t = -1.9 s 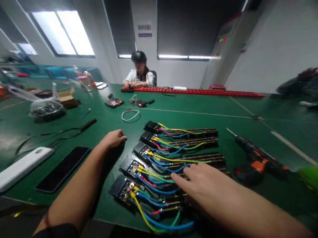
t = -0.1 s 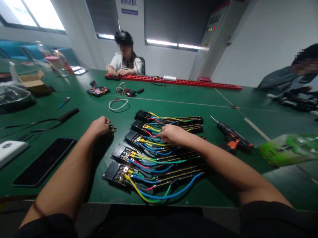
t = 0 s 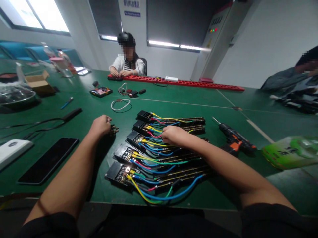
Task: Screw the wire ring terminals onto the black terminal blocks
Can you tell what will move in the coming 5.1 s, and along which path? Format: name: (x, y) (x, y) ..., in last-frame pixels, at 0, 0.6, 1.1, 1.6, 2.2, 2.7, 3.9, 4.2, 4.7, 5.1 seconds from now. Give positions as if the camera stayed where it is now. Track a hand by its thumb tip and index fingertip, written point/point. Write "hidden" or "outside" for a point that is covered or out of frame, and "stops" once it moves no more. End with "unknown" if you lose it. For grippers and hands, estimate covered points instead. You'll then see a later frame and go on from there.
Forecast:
black terminal block with colored wires and rails: (161, 130) (163, 128) (160, 128) (159, 127) (166, 128) stops
left hand: (110, 120)/(112, 121) (112, 112)/(115, 114) (118, 115)/(119, 116) (119, 116)/(121, 117) (125, 118)/(125, 117) (125, 118)/(126, 120) (131, 120)/(134, 118) (136, 121)/(138, 120) (138, 124)/(141, 122) (140, 126)/(142, 126)
right hand: (163, 139)/(164, 141) (161, 140)/(163, 141) (161, 140)/(164, 141) (159, 137)/(162, 139) (152, 133)/(153, 131) (149, 131)/(152, 130) stops

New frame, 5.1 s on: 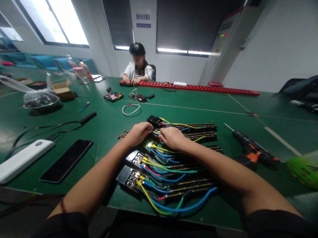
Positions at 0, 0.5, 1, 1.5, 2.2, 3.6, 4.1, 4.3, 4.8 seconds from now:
black terminal block with colored wires and rails: (178, 134) (178, 134) (177, 134) (177, 135) (177, 135) (175, 138) (177, 139) stops
right hand: (160, 135)/(163, 136) (160, 135)/(163, 136) (159, 136)/(162, 136) (159, 135)/(162, 135) (159, 136)/(162, 136) (174, 131)/(175, 133) (180, 135)/(182, 138) (180, 135)/(181, 138) (181, 137)/(180, 137)

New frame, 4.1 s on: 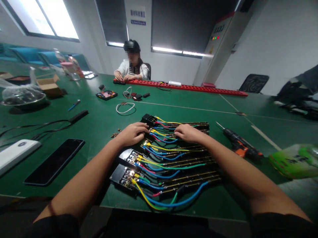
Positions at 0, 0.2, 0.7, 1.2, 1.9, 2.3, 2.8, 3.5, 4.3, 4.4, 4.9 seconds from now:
left hand: (143, 134)/(150, 134) (143, 134)/(149, 134) (143, 132)/(148, 134) (141, 134)/(148, 135) (141, 134)/(147, 137) (141, 135)/(147, 138) (141, 135)/(147, 138) stops
right hand: (175, 133)/(176, 137) (174, 133)/(175, 136) (176, 135)/(174, 135) (176, 136)/(174, 137) (175, 139)/(174, 140) (175, 139)/(174, 140) (175, 140)/(174, 140) stops

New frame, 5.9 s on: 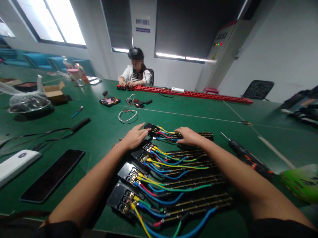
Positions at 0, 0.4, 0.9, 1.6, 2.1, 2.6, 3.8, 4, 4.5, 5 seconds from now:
left hand: (147, 131)/(151, 129) (149, 131)/(152, 131) (149, 134)/(152, 133) (125, 132)/(125, 132) (125, 138)/(122, 140) (124, 140)/(122, 141) (126, 146)/(124, 142) (126, 144)/(124, 144) (126, 142)/(124, 143) (130, 137)/(128, 139)
right hand: (177, 142)/(174, 132) (178, 143)/(174, 135) (179, 145)/(175, 137) (172, 140)/(171, 135) (166, 138)/(169, 140) (166, 138)/(167, 138) stops

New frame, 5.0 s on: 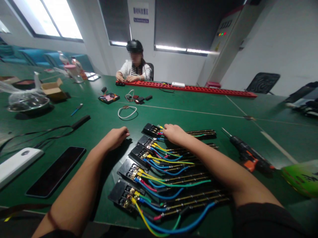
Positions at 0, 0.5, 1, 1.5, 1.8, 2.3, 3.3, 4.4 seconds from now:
left hand: (129, 134)/(128, 136) (135, 135)/(133, 135) (147, 127)/(146, 126) (154, 127)/(156, 127) (154, 128)/(155, 127) (155, 128)/(158, 128) (157, 131)/(159, 130) (153, 133)/(158, 132)
right hand: (166, 132)/(166, 134) (164, 131)/(163, 128) (164, 132)/(165, 133) (162, 131)/(163, 132) (161, 131)/(163, 132) (161, 132)/(164, 135) (162, 132)/(164, 135) (164, 131)/(166, 133)

